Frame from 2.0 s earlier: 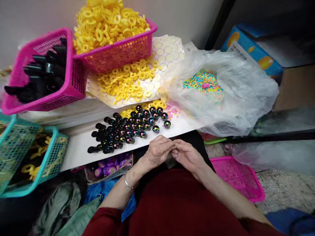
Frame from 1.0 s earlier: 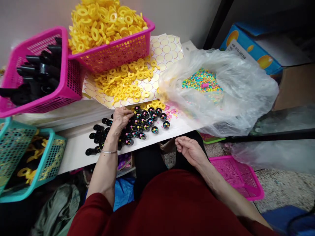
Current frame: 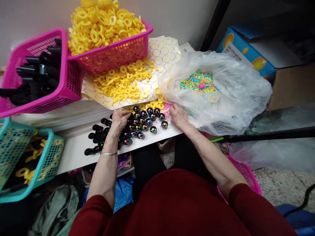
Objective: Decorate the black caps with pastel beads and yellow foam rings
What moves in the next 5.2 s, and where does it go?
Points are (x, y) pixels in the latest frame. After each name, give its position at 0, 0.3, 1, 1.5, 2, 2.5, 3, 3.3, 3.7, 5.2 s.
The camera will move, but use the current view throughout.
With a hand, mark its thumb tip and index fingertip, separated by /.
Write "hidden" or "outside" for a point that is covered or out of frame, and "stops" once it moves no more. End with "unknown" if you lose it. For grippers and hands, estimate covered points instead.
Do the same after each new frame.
left hand: (131, 114)/(132, 114) (130, 111)/(130, 111) (174, 141)/(175, 136) (164, 139)/(162, 139) (150, 133)/(149, 130) (137, 125)/(135, 124) (178, 149)/(175, 147) (176, 150)/(174, 150) (176, 151)/(173, 151) (130, 113)/(130, 114)
right hand: (172, 113)/(168, 111) (173, 111)/(169, 112) (170, 139)/(170, 140) (163, 141)/(165, 144) (175, 145)/(176, 143) (194, 154)/(195, 152) (179, 154)/(178, 152) (178, 153)/(177, 156) (174, 150)/(176, 151) (174, 147)/(175, 146)

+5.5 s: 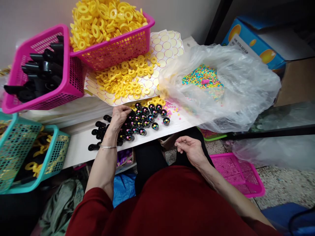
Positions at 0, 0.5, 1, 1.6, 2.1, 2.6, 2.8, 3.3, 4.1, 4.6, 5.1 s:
left hand: (131, 110)/(131, 110) (132, 110)/(132, 111) (132, 110)/(132, 111) (163, 138)/(167, 135) (167, 155)/(170, 152) (122, 116)/(122, 117) (125, 116)/(125, 117) (126, 118)/(126, 119) (125, 118)/(124, 123) (126, 117)/(127, 119) (126, 118)/(127, 118)
right hand: (175, 142)/(177, 142) (175, 142)/(177, 142) (174, 143)/(175, 142) (170, 144)/(170, 142) (162, 155)/(164, 153) (168, 146)/(171, 149) (172, 143)/(175, 147) (173, 142)/(176, 146) (173, 142)/(177, 146) (177, 129)/(177, 133) (179, 119)/(179, 120)

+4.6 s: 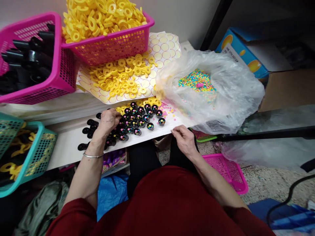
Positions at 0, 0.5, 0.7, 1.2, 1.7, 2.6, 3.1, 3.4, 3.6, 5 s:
small pink bead: hidden hidden hidden hidden (155, 154) (149, 150) (150, 153) hidden hidden hidden
left hand: (120, 117)/(121, 119) (120, 117)/(122, 117) (120, 117)/(121, 117) (122, 119)/(122, 118) (156, 155)/(157, 149) (149, 152)/(149, 148) (152, 156)/(152, 151) (150, 157)/(153, 157) (139, 152)/(142, 151) (115, 122)/(116, 123)
right hand: (172, 130)/(172, 133) (174, 120)/(173, 121) (175, 120)/(173, 121) (174, 124)/(174, 125) (155, 154)/(155, 154) (148, 152)/(149, 153) (149, 153)/(151, 153) (149, 156)/(149, 157) (147, 157)/(145, 156) (157, 150)/(157, 150)

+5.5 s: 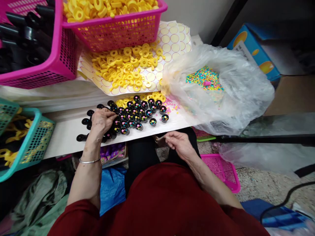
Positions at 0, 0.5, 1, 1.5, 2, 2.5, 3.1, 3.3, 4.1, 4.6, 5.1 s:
left hand: (116, 115)/(117, 116) (141, 125)/(143, 128) (165, 140)/(167, 137) (155, 143)/(156, 142) (111, 132)/(111, 131) (111, 127)/(111, 127) (111, 127)/(111, 127) (111, 127)/(109, 126) (109, 124)/(108, 125) (165, 147)/(166, 141) (139, 148)/(141, 146)
right hand: (166, 135)/(165, 137) (179, 114)/(177, 115) (165, 142)/(165, 142) (153, 145)/(155, 144) (155, 146)/(156, 147) (159, 143)/(160, 144) (160, 142)/(161, 144) (169, 128)/(170, 132) (176, 110)/(174, 109) (164, 135)/(167, 136) (150, 149)/(148, 150)

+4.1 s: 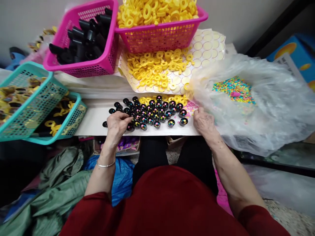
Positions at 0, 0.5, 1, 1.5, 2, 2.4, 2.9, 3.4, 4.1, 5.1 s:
left hand: (132, 116)/(130, 117) (183, 148)/(184, 142) (156, 143)/(158, 141) (119, 128)/(120, 128) (119, 128)/(120, 128) (135, 137)/(136, 140) (165, 148)/(164, 149) (157, 148)/(157, 149) (120, 127)/(121, 128) (122, 127)/(123, 127)
right hand: (197, 115)/(194, 114) (182, 137)/(184, 138) (167, 147)/(164, 147) (167, 147)/(168, 149) (168, 147)/(169, 148) (156, 148)/(152, 146) (165, 151)/(161, 151) (160, 155)/(161, 154) (166, 153)/(166, 155) (192, 114)/(191, 116)

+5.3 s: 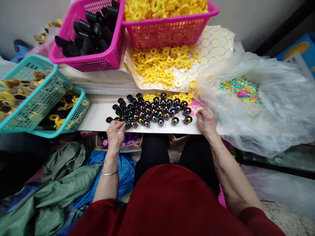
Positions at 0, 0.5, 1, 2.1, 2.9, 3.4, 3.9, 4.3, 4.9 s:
small yellow bead: hidden hidden (163, 150) (157, 142) hidden hidden hidden hidden hidden
left hand: (125, 123)/(126, 123) (122, 122)/(123, 120) (163, 151)/(168, 148) (158, 139)/(157, 143) (160, 145)/(159, 144) (128, 121)/(126, 120) (129, 116)/(129, 117) stops
right hand: (197, 112)/(196, 114) (203, 121)/(201, 122) (163, 147)/(164, 151) (160, 142)/(156, 143) (158, 145)/(158, 148) (172, 147)/(171, 149) (177, 147)/(176, 149) stops

